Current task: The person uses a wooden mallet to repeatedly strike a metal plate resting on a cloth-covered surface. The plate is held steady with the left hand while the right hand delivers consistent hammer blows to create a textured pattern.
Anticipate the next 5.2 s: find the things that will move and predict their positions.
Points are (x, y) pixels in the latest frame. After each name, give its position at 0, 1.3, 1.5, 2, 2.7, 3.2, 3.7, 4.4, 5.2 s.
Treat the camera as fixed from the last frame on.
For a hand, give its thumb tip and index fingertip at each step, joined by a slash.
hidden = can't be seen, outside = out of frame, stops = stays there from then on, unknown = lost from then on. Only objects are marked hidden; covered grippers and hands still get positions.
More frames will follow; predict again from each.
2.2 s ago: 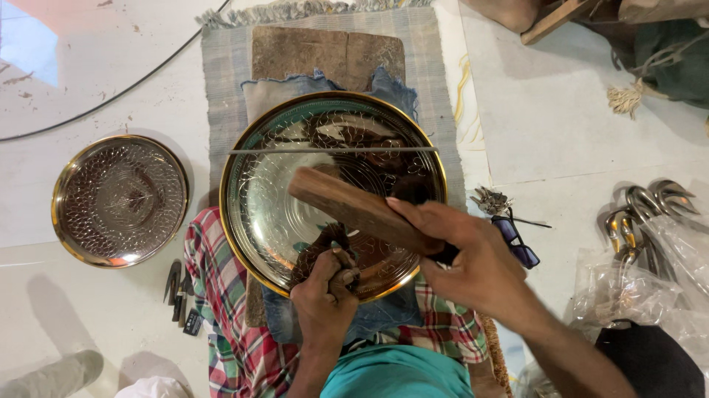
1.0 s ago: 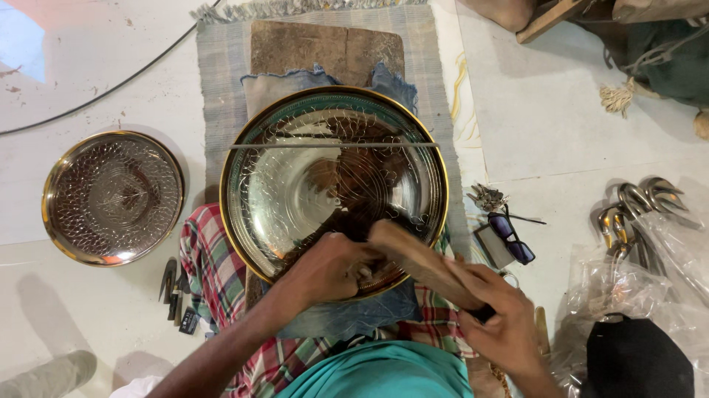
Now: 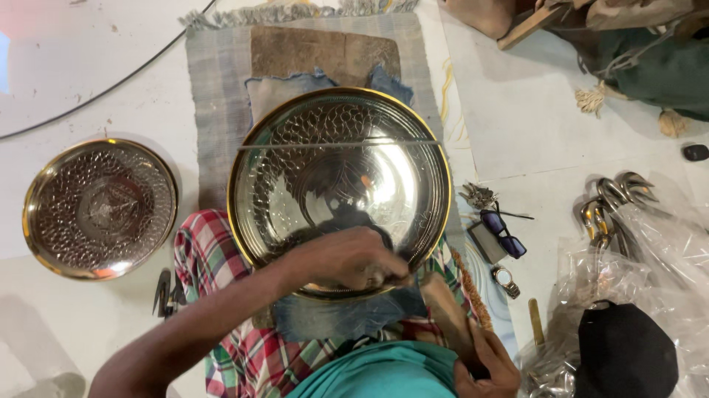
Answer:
flat wooden mallet stick: (456, 332) (458, 319) (469, 296) (452, 255) (420, 219) (449, 238) (495, 249) (449, 320) (475, 322)
small metal chisel: (397, 280) (397, 273) (390, 263) (356, 255) (344, 263) (362, 268) (377, 258) (392, 277) (399, 269)
left hand: (380, 273)/(402, 285) (377, 275)/(404, 271) (363, 268)/(397, 258) (342, 275)/(357, 249) (348, 274)/(349, 258) (352, 280)/(368, 263) (360, 272)/(382, 261) (362, 281)/(390, 277) (381, 270)/(405, 272)
right hand: (453, 353)/(470, 314) (455, 339)/(473, 302) (460, 321)/(468, 277) (469, 286)/(440, 233) (444, 243)/(374, 201) (461, 261)/(419, 210) (480, 294)/(481, 245) (465, 352)/(470, 313) (458, 349)/(476, 308)

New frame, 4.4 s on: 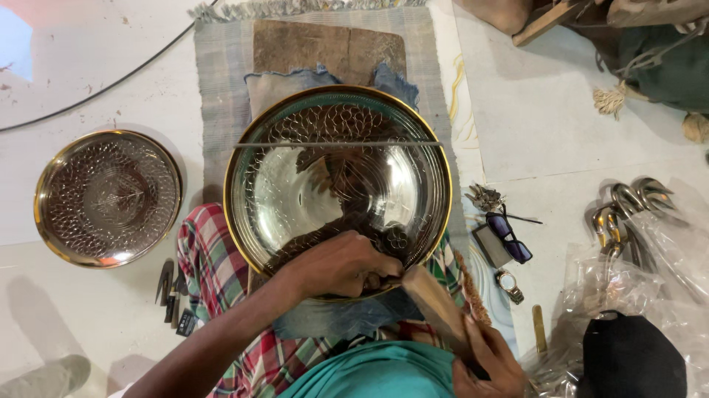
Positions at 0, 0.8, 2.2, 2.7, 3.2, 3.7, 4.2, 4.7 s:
flat wooden mallet stick: (450, 323) (476, 326) (420, 223) (421, 216) (460, 243) (459, 272) (451, 260) (440, 208)
small metal chisel: (392, 277) (399, 270) (345, 253) (356, 249) (371, 260) (376, 259) (356, 245) (356, 243)
left hand: (362, 281)/(389, 278) (381, 270)/(405, 273) (350, 264)/(353, 252) (356, 274)/(363, 255) (356, 268)/(377, 252) (354, 276)/(384, 253) (355, 266)/(367, 246) (357, 267)/(367, 254)
right hand: (464, 356)/(471, 317) (457, 352)/(478, 311) (446, 254)/(387, 194) (459, 238)/(396, 197) (468, 267)/(434, 213) (474, 295)/(467, 248) (458, 291)/(449, 234) (458, 232)/(399, 191)

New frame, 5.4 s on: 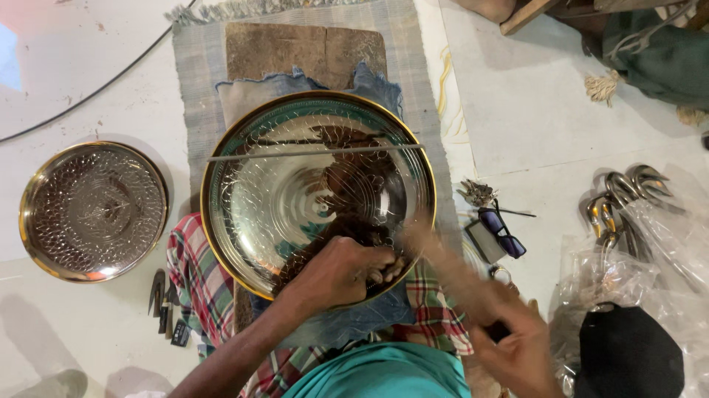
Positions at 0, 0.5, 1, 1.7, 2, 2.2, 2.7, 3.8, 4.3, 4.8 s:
flat wooden mallet stick: (465, 293) (453, 316) (485, 295) (459, 260) (444, 258) (436, 252) (439, 225) (468, 291) (464, 319) (475, 271)
small metal chisel: (388, 263) (399, 272) (388, 263) (369, 262) (366, 247) (366, 249) (369, 247) (387, 258) (399, 272) (378, 253)
left hand: (371, 273)/(388, 267) (371, 274)/(390, 273) (366, 272)/(392, 263) (354, 275)/(375, 263) (361, 259)/(371, 247) (350, 260)/(371, 243) (351, 258)/(369, 238) (358, 260)/(393, 247) (361, 261)/(408, 271) (361, 257)/(386, 240)
right hand: (472, 318)/(484, 267) (456, 357)/(470, 311) (477, 327)/(492, 283) (470, 281)/(456, 239) (458, 288)/(439, 229) (451, 289)/(437, 232) (468, 263)/(438, 200) (468, 334)/(480, 281) (453, 345)/(472, 309) (481, 305)/(473, 252)

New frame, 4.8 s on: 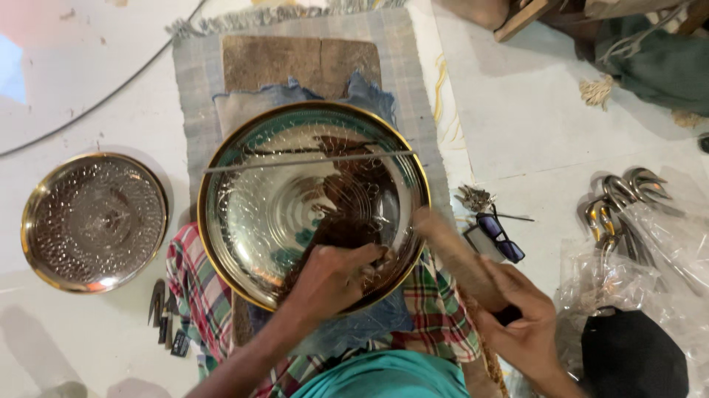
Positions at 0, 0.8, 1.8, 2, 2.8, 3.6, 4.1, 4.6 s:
flat wooden mallet stick: (474, 276) (437, 257) (463, 318) (446, 292) (442, 232) (383, 222) (422, 212) (444, 245)
small metal chisel: (377, 260) (342, 251) (391, 276) (372, 265) (338, 273) (339, 265) (354, 258) (352, 271)
left hand: (360, 264)/(385, 246) (339, 263)/(352, 250) (355, 278)/(395, 273) (359, 270)/(380, 257) (342, 279)/(343, 264) (338, 276)/(344, 264) (344, 282)/(359, 256) (343, 269)/(362, 261)
right hand: (481, 310)/(471, 258) (458, 288)/(439, 235) (459, 334)/(474, 304) (466, 320)/(476, 277) (457, 257)/(396, 204) (434, 251)/(359, 210) (457, 254)/(407, 187) (460, 272)/(408, 218)

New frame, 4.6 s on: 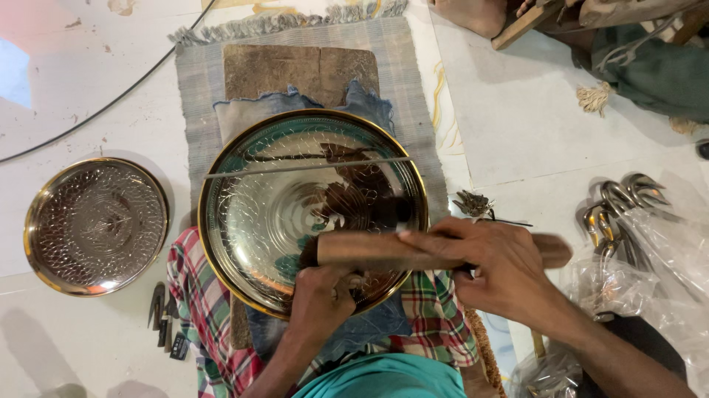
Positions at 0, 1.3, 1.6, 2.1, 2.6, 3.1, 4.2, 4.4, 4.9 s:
flat wooden mallet stick: (441, 250) (460, 336) (470, 299) (452, 248) (409, 229) (429, 232) (421, 245) (436, 273) (453, 252)
small metal chisel: (350, 275) (388, 287) (379, 269) (342, 272) (334, 265) (332, 287) (353, 253) (362, 257) (343, 268)
left hand: (342, 274)/(360, 266) (352, 279)/(390, 279) (346, 273)/(388, 260) (342, 277)/(343, 258) (333, 278)/(337, 263) (335, 272)/(333, 257) (339, 268)/(356, 244) (357, 283)/(365, 247) (334, 273)/(348, 253)
right hand: (457, 277)/(405, 223) (443, 341)/(467, 314) (452, 330)/(459, 290) (465, 272)/(419, 234) (442, 253)/(365, 210) (441, 253)/(360, 220) (430, 289)/(424, 228) (439, 309)/(442, 263) (472, 282)/(426, 229)

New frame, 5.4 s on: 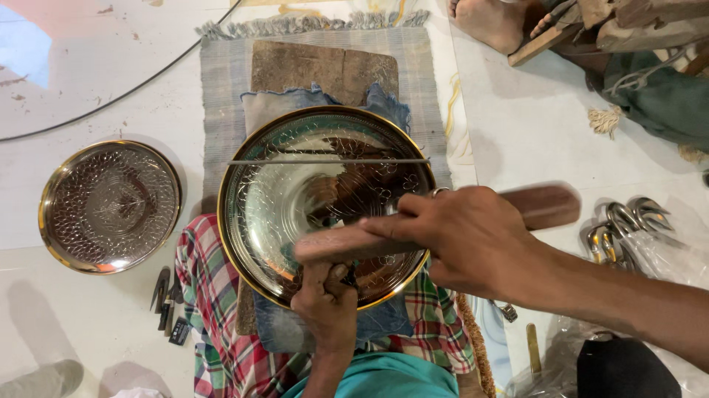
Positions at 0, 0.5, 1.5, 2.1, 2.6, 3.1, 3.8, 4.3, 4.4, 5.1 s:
flat wooden mallet stick: (438, 227) (427, 230) (439, 254) (408, 235) (412, 233) (444, 234) (461, 279) (440, 327) (441, 330) (465, 266)
small metal chisel: (336, 274) (337, 262) (355, 258) (324, 259) (351, 255) (350, 274) (378, 263) (397, 272) (398, 273) (367, 252)
left hand: (337, 273)/(329, 251) (334, 281)/(338, 261) (335, 274)/(353, 249) (333, 273)/(335, 254) (352, 273)/(355, 250) (354, 274)/(356, 252) (356, 278)/(380, 260) (361, 268)/(403, 266) (362, 266)/(405, 265) (343, 265)/(365, 242)
right hand: (440, 249)/(354, 206) (451, 261)/(375, 209) (461, 288)/(427, 235) (437, 275)/(397, 220) (435, 264)/(398, 207) (453, 259)/(384, 207) (467, 309)/(472, 252) (434, 362)/(455, 315) (436, 363)/(459, 320) (465, 300)/(461, 242)

